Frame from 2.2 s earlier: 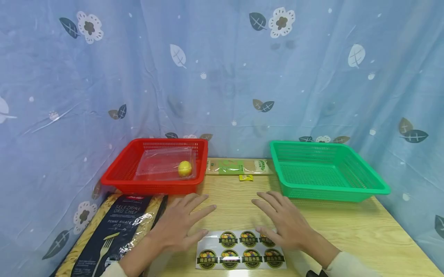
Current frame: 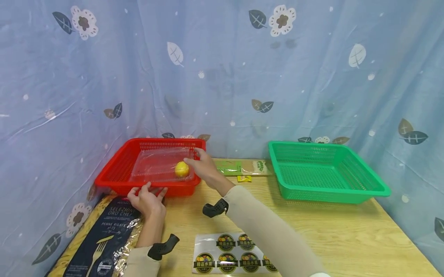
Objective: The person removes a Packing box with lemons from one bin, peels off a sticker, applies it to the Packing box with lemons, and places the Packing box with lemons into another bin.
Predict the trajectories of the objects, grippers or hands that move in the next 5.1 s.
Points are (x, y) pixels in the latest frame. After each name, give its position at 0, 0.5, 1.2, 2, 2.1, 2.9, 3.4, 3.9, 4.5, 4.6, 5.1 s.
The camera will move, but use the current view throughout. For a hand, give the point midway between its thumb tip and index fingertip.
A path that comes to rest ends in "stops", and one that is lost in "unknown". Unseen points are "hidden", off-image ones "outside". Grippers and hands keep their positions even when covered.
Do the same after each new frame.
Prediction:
clear plastic box with a lemon: (163, 165) (160, 163) (159, 163) (158, 161) (158, 162) (157, 157) (163, 151) (180, 144) (218, 153) (223, 154) (239, 167)
right hand: (190, 154) (183, 158) (181, 167) (181, 167) (180, 167) (185, 156) (194, 148) (216, 147) (256, 158) (260, 161) (277, 175)

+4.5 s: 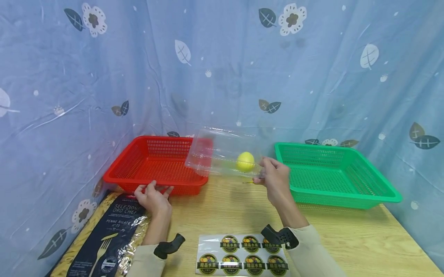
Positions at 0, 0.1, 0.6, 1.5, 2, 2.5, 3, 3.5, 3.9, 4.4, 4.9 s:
clear plastic box with a lemon: (225, 153) (229, 155) (246, 168) (244, 185) stops
left hand: (149, 183) (149, 183) (150, 183) (149, 183) (149, 183) (152, 185) (162, 191) (183, 201) (204, 218) (218, 244) (219, 249)
right hand: (262, 160) (267, 162) (283, 177) (278, 192) (276, 193) (276, 194) (279, 193) (273, 193) (250, 209) (232, 237) (231, 248)

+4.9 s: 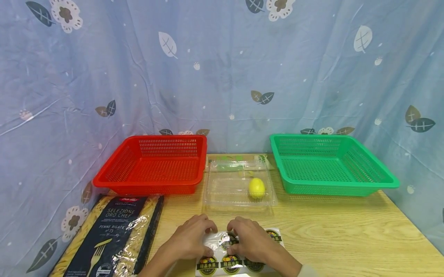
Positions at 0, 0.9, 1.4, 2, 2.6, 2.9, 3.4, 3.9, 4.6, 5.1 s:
round black and gold sticker: (228, 242) (227, 240) (227, 239) (230, 231) (235, 221) (239, 213) (240, 194) (241, 180) (238, 173) (239, 177)
left hand: (217, 248) (217, 246) (217, 242) (217, 237) (229, 228) (230, 217) (233, 201) (235, 185) (233, 176) (233, 180)
right hand: (228, 246) (232, 242) (233, 237) (235, 231) (240, 221) (242, 212) (244, 196) (245, 175) stops

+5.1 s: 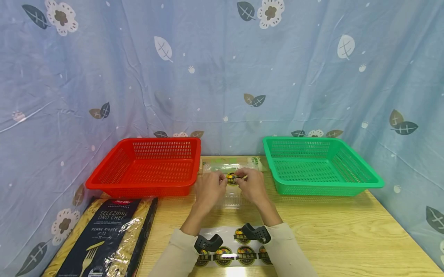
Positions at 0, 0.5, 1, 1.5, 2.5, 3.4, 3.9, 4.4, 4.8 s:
clear plastic box with a lemon: (232, 183) (232, 183) (232, 183) (232, 183) (232, 183) (238, 185) (240, 184) (239, 174) (240, 163)
round black and gold sticker: (232, 178) (231, 179) (230, 180) (229, 179) (232, 179) (238, 178) (240, 176) (239, 166) (240, 155)
left hand: (227, 181) (226, 181) (225, 182) (221, 181) (206, 194) (212, 183) (213, 178) (211, 168) (210, 159)
right hand: (236, 178) (234, 180) (234, 180) (231, 178) (291, 158) (347, 186) (353, 188) stops

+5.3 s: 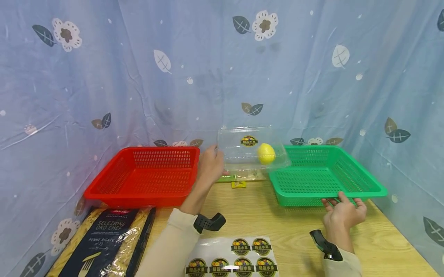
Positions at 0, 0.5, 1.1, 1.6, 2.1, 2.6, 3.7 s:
clear plastic box with a lemon: (251, 148) (280, 147) (304, 157) (305, 172) (304, 174) stops
round black and gold sticker: (249, 141) (276, 139) (300, 148) (303, 165) (304, 171) stops
left hand: (220, 147) (248, 145) (274, 154) (282, 165) (288, 179) (281, 176) (231, 185)
right hand: (353, 197) (349, 196) (348, 196) (349, 198) (348, 198) (348, 198) (344, 192)

